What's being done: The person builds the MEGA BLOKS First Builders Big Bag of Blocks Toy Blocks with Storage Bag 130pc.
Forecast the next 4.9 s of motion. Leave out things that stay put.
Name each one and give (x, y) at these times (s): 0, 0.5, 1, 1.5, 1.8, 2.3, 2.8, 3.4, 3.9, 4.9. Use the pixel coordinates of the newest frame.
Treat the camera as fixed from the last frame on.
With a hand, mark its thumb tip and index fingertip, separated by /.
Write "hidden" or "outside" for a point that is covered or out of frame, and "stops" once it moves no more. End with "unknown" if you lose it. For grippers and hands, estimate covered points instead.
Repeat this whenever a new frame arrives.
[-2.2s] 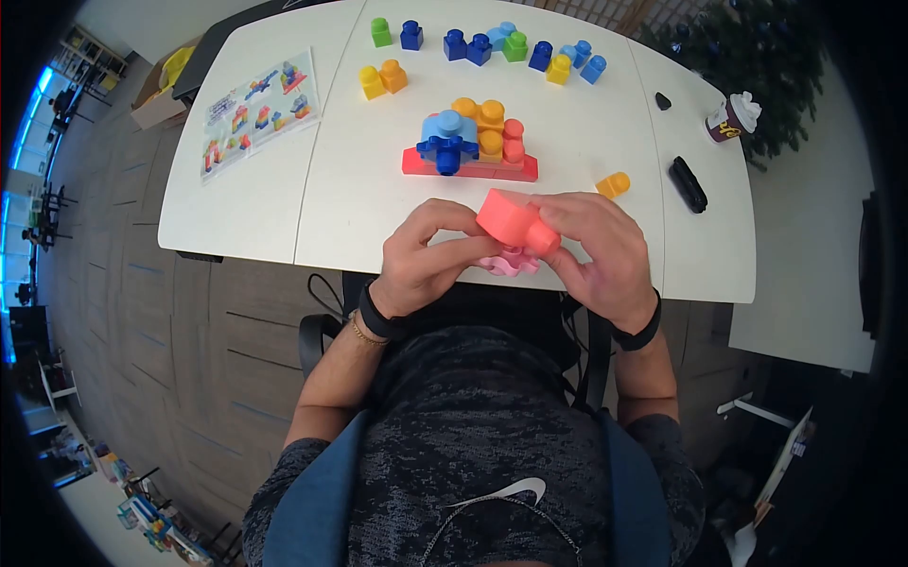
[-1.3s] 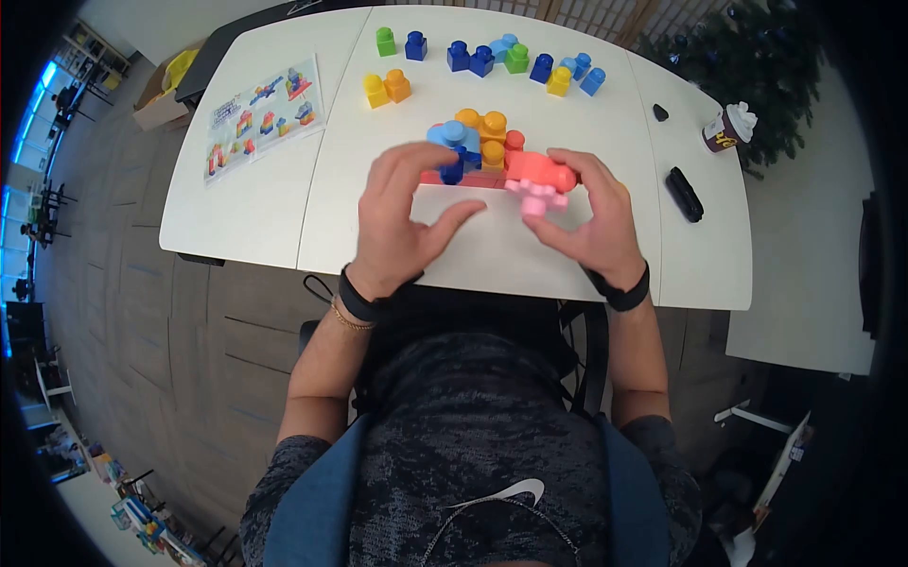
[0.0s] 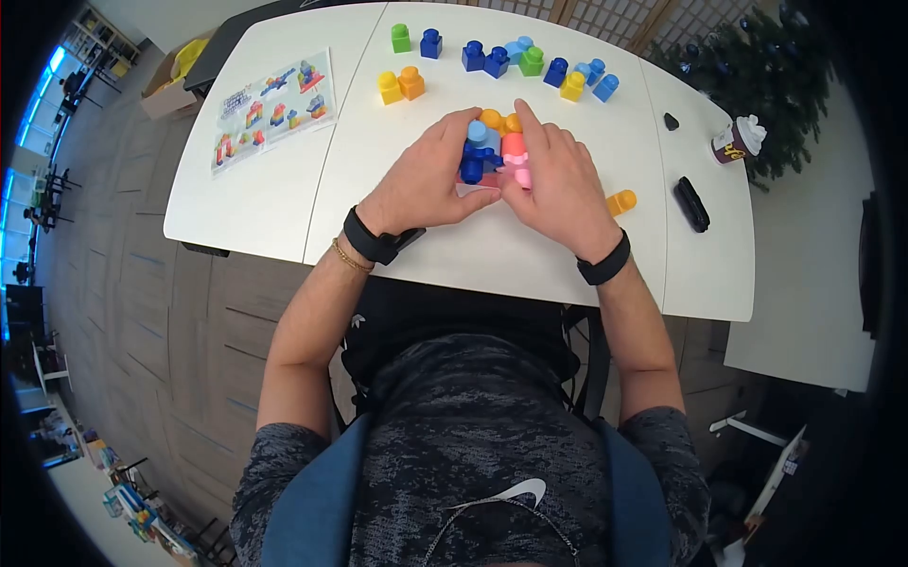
orange single block: (621, 203) (621, 203) (589, 132) (543, 113) (541, 120) (540, 130) stops
orange single block: (411, 84) (411, 84) (436, 83) (472, 110) (493, 119) (524, 108) (493, 69) (468, 123) (459, 131) hidden
left hand: (498, 191)/(481, 106) (414, 76)/(396, 49) (430, 80)/(433, 64) (463, 100)/(471, 91) (465, 121)/(486, 107) (498, 116)/(533, 107) (487, 84)/(495, 67) (466, 129)/(479, 106) (415, 81)/(418, 53) (471, 111)/(487, 61)
right hand: (509, 174)/(523, 105) (583, 147)/(603, 121) (586, 138)/(596, 117) (542, 129)/(533, 101) (543, 133)/(536, 112) (560, 141)/(531, 117) (567, 168)/(543, 119) (516, 208)/(539, 129) (569, 97)/(569, 68) (558, 104)/(551, 73)

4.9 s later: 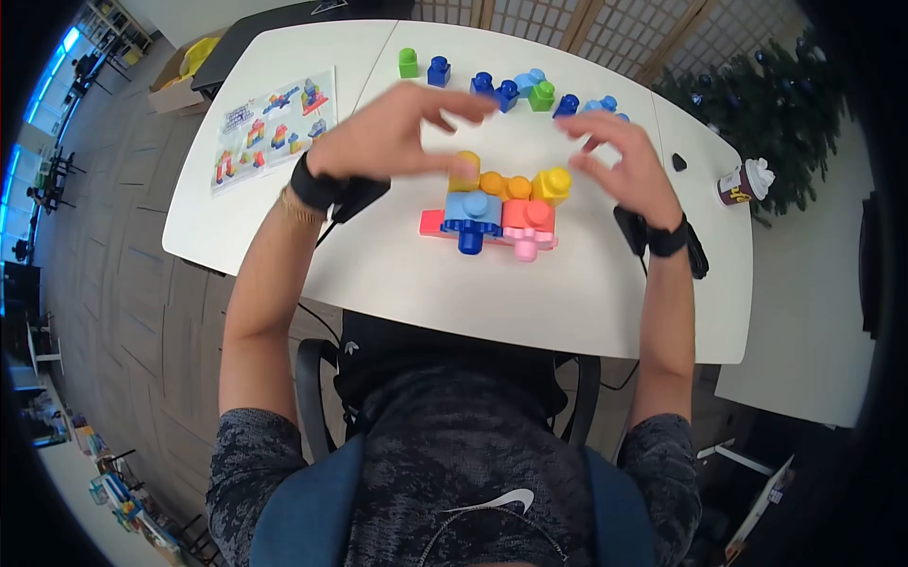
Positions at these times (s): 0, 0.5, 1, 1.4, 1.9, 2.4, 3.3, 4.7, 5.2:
dark blue single block: (482, 86) (477, 94) (498, 174) (499, 187) (499, 187) (499, 187) (499, 187) (499, 187) hidden
dark blue single block: (566, 108) (566, 122) (528, 176) (530, 191) (530, 191) (530, 191) (530, 191) (530, 191) hidden
dark blue single block: (438, 72) (438, 72) (438, 72) (438, 72) (490, 118) (502, 181) stops
dark blue single block: (506, 95) (506, 95) (506, 95) (506, 95) (552, 118) (539, 190) stops
green single block: (409, 64) (409, 64) (409, 64) (409, 64) (409, 64) (409, 64) (450, 111) (475, 173) (475, 173)
green single block: (542, 96) (542, 96) (542, 96) (542, 96) (542, 96) (542, 96) (539, 98) (573, 192) (573, 192)
pair of medium blue blocks: (611, 109) (611, 109) (611, 109) (611, 109) (611, 109) (611, 109) (611, 109) (590, 142) (522, 159)
left hand: (474, 166)/(495, 110) (476, 94)/(480, 75) (487, 180)/(500, 153) (459, 51)/(455, 44) (493, 131)/(514, 79) (468, 98)/(476, 44) (450, 115)/(455, 93) (452, 141)/(469, 120) (495, 220)/(509, 128)
right hand: (566, 158)/(562, 123) (564, 120)/(566, 100) (532, 190)/(520, 142) (510, 86)/(511, 69) (567, 122)/(563, 90) (598, 104)/(598, 73) (542, 101)/(542, 95) (585, 142)/(602, 137) (523, 186)/(529, 146)

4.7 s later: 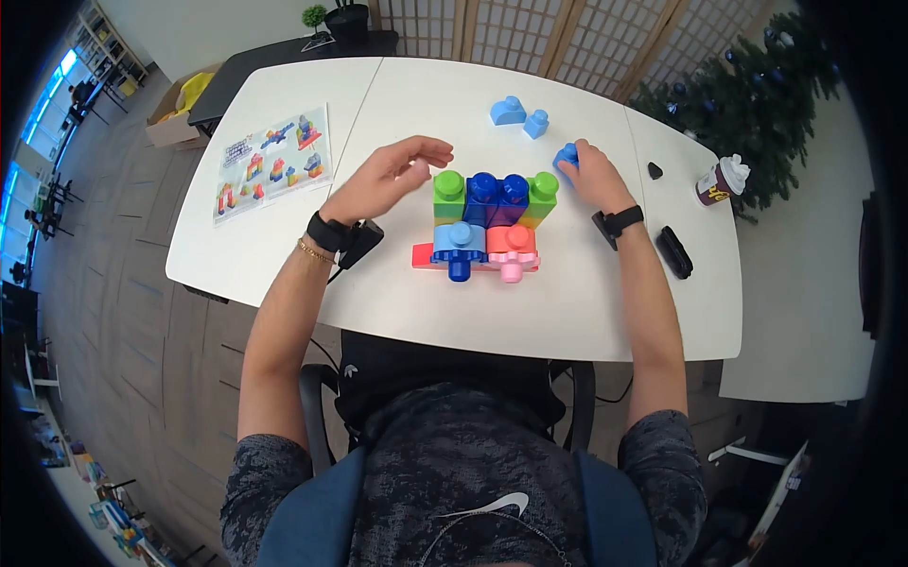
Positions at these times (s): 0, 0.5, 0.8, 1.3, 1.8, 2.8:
pair of medium blue blocks: (566, 160) (495, 177) (504, 186) stops
light blue curved block: (508, 112) (508, 112) (508, 112) (504, 92) (506, 162) (503, 166)
left hand: (434, 166)/(450, 147) (476, 233)/(483, 151) (488, 219)/(478, 125) (500, 204)/(501, 161) (496, 209)/(493, 175) (443, 266)/(434, 179)
right hand: (561, 161)/(577, 154) (497, 200)/(500, 165) (507, 160)/(490, 102) (502, 97)/(502, 78) (502, 188)/(495, 139) (524, 148)/(496, 83)

